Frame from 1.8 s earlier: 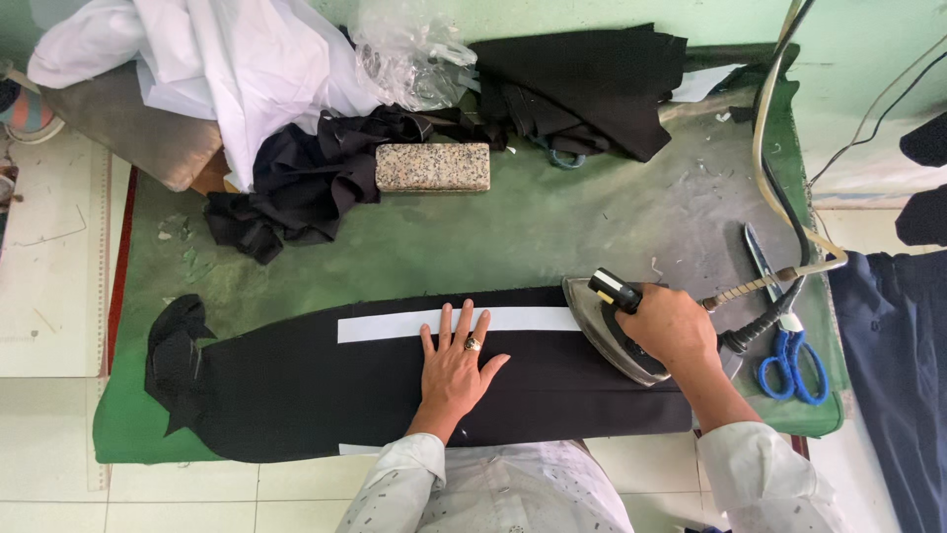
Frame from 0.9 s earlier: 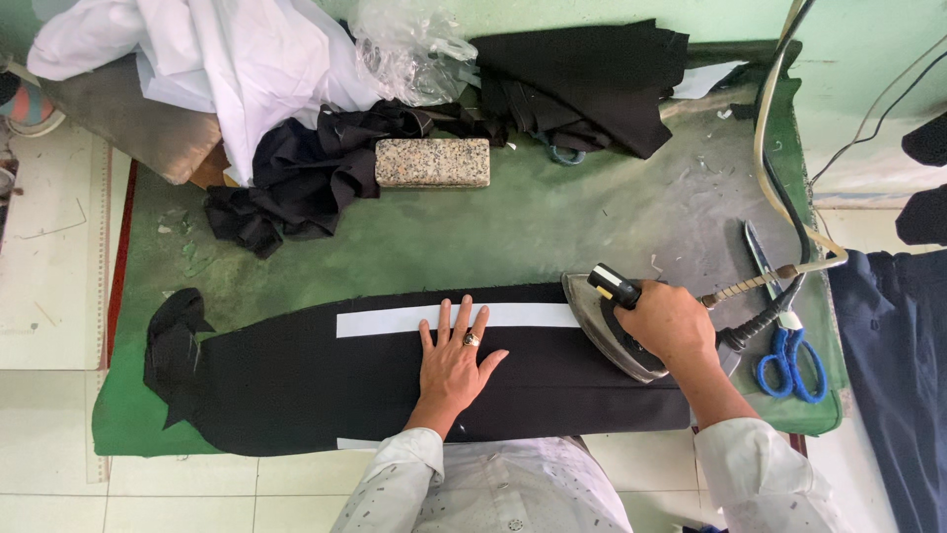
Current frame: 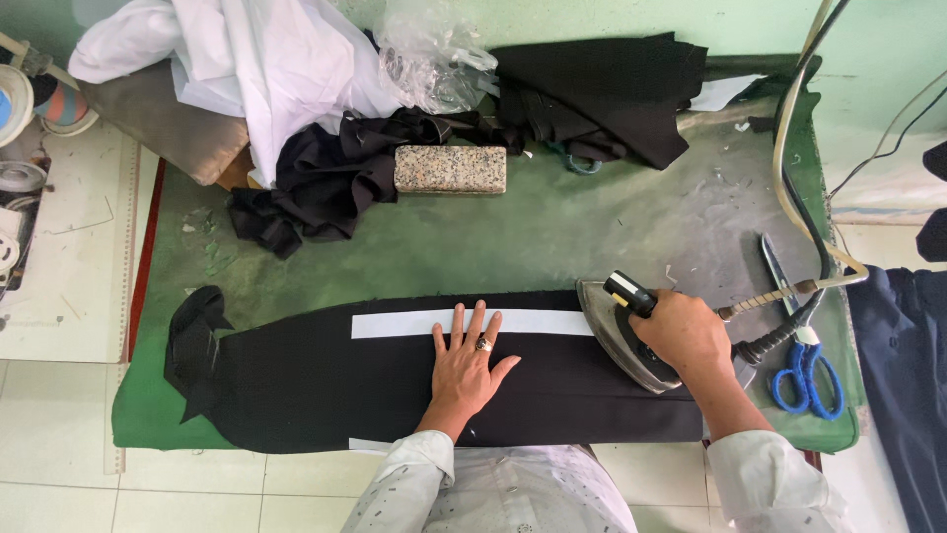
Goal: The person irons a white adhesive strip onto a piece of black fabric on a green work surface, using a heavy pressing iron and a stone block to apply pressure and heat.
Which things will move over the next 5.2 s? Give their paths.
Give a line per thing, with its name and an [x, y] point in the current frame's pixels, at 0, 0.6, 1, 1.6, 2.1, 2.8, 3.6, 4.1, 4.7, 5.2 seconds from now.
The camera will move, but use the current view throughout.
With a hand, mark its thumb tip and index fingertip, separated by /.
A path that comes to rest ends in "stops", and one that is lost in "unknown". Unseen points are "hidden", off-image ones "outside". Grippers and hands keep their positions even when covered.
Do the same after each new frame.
metal pressing iron with black handle: [642, 335] [641, 335] [640, 335] [643, 332] [646, 329] [666, 297] [560, 331] stops
left hand: [517, 357]/[499, 313] [517, 357]/[498, 313] [517, 357]/[498, 313] [517, 356]/[498, 313] [517, 357]/[498, 313] [518, 357]/[499, 313] [392, 351]/[360, 324] [418, 349]/[386, 320] [419, 346]/[378, 320] [463, 346]/[431, 311]
right hand: [629, 323]/[649, 313] [631, 320]/[651, 311] [629, 320]/[650, 313] [630, 317]/[653, 309] [636, 314]/[659, 310] [653, 284]/[675, 277] [538, 326]/[557, 314] [535, 327]/[554, 311] [536, 320]/[556, 310] [537, 319]/[557, 308]

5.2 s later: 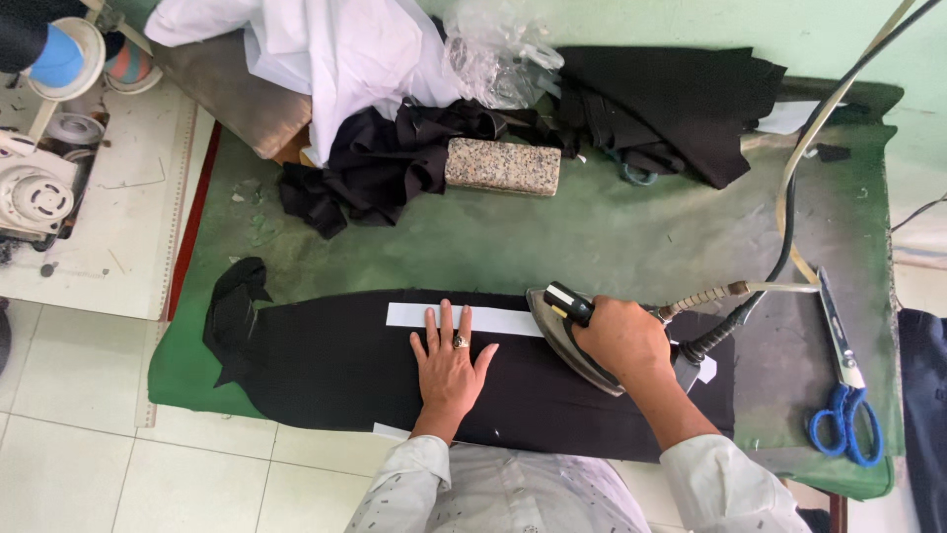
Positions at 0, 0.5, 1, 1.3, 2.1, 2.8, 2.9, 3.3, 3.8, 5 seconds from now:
metal pressing iron with black handle: [596, 338] [597, 325] [601, 318] [692, 346] [525, 330] [495, 327] stops
left hand: [495, 346]/[466, 307] [496, 346]/[466, 309] [496, 347]/[467, 309] [496, 346]/[466, 308] [432, 339]/[396, 310] [390, 336]/[350, 313] stops
right hand: [575, 330]/[596, 320] [580, 310]/[600, 309] [594, 298]/[608, 298] [681, 326]/[707, 330] [508, 336]/[520, 320] [466, 335]/[484, 319] [469, 331]/[485, 320] [478, 328]/[486, 324] stops

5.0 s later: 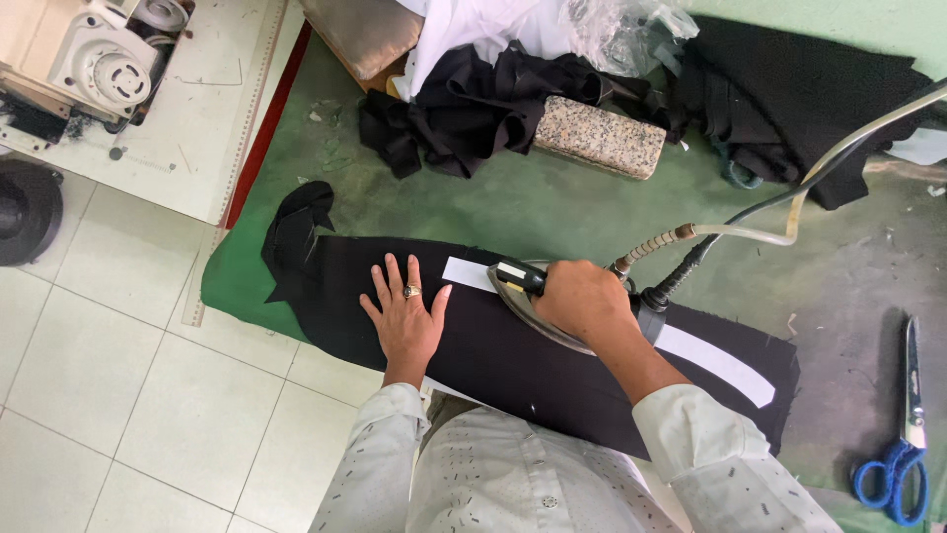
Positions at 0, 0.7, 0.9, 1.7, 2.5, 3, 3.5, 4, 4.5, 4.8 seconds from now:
metal pressing iron with black handle: [564, 303] [564, 304] [564, 303] [565, 304] [561, 306] [559, 307] [559, 310] [505, 310] [467, 284] [460, 282]
left hand: [448, 290]/[411, 259] [447, 291]/[411, 258] [448, 290]/[411, 259] [449, 290]/[412, 259] [582, 337]/[556, 327] [567, 331]/[560, 321] [561, 345]/[559, 310] [449, 329]/[410, 298] [385, 291]/[354, 267] [381, 293]/[345, 268]
right hand: [550, 302]/[556, 297] [546, 305]/[560, 298] [546, 301]/[558, 294] [538, 297]/[558, 294] [518, 309]/[550, 296] [514, 308]/[549, 296] [511, 303]/[547, 291] [452, 304]/[507, 294] [429, 285]/[458, 265] [430, 290]/[454, 267]

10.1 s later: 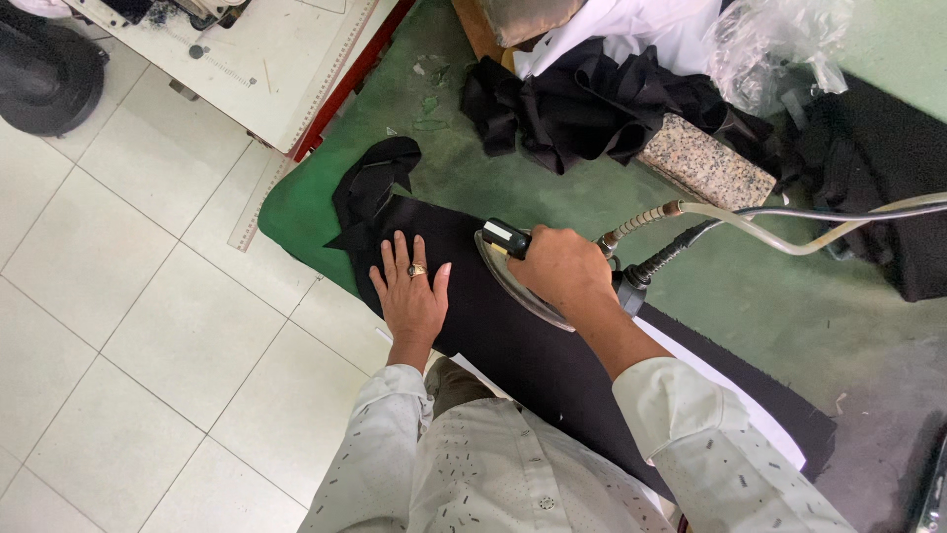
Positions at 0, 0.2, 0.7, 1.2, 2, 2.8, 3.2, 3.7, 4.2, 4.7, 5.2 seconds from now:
metal pressing iron with black handle: [543, 274] [543, 272] [544, 264] [537, 307] [534, 308] [571, 308] [564, 290] [556, 280] stops
left hand: [449, 267]/[418, 240] [449, 267]/[417, 238] [449, 267]/[417, 238] [447, 271]/[420, 240] [476, 300]/[458, 257] [515, 323]/[487, 281] [511, 310]/[480, 269] [486, 279]/[455, 243] stops
right hand: [511, 262]/[538, 253] [510, 263]/[538, 251] [510, 244]/[542, 232] [511, 286]/[531, 288] [505, 298]/[528, 296] [546, 292]/[566, 284] [534, 272]/[559, 267] [533, 259]/[553, 259] stops

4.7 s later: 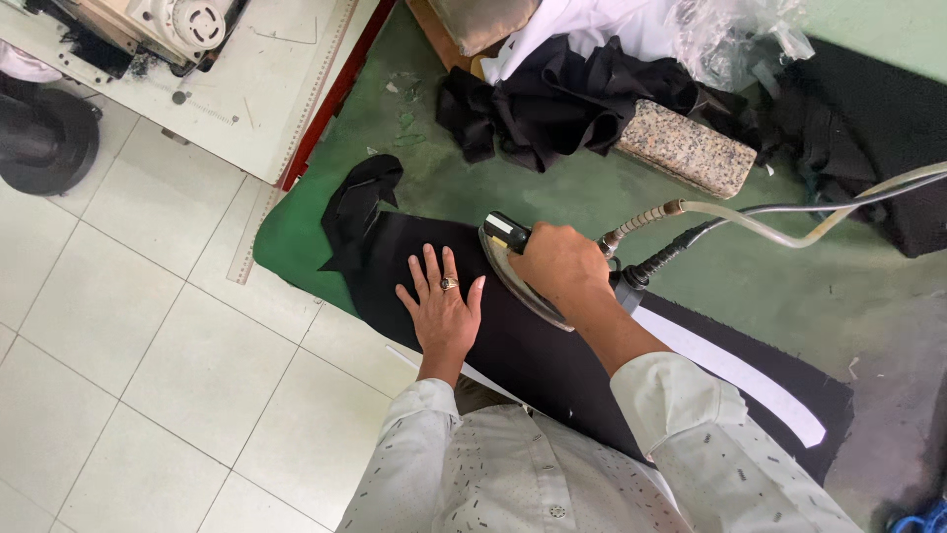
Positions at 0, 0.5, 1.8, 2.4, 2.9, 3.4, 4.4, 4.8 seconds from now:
metal pressing iron with black handle: [545, 272] [545, 272] [545, 270] [545, 270] [546, 271] [552, 277] [540, 276] [547, 310]
left hand: [481, 281]/[445, 250] [482, 281]/[446, 251] [481, 282]/[445, 251] [483, 283]/[446, 251] [483, 303]/[457, 266] [507, 430]/[498, 420] [480, 294]/[455, 256] [480, 293]/[455, 255]
right hand: [514, 260]/[539, 252] [514, 255]/[540, 248] [514, 252]/[541, 244] [510, 253]/[540, 246] [494, 253]/[535, 205] [494, 420]/[474, 405] [509, 262]/[539, 262] [505, 289]/[552, 286]

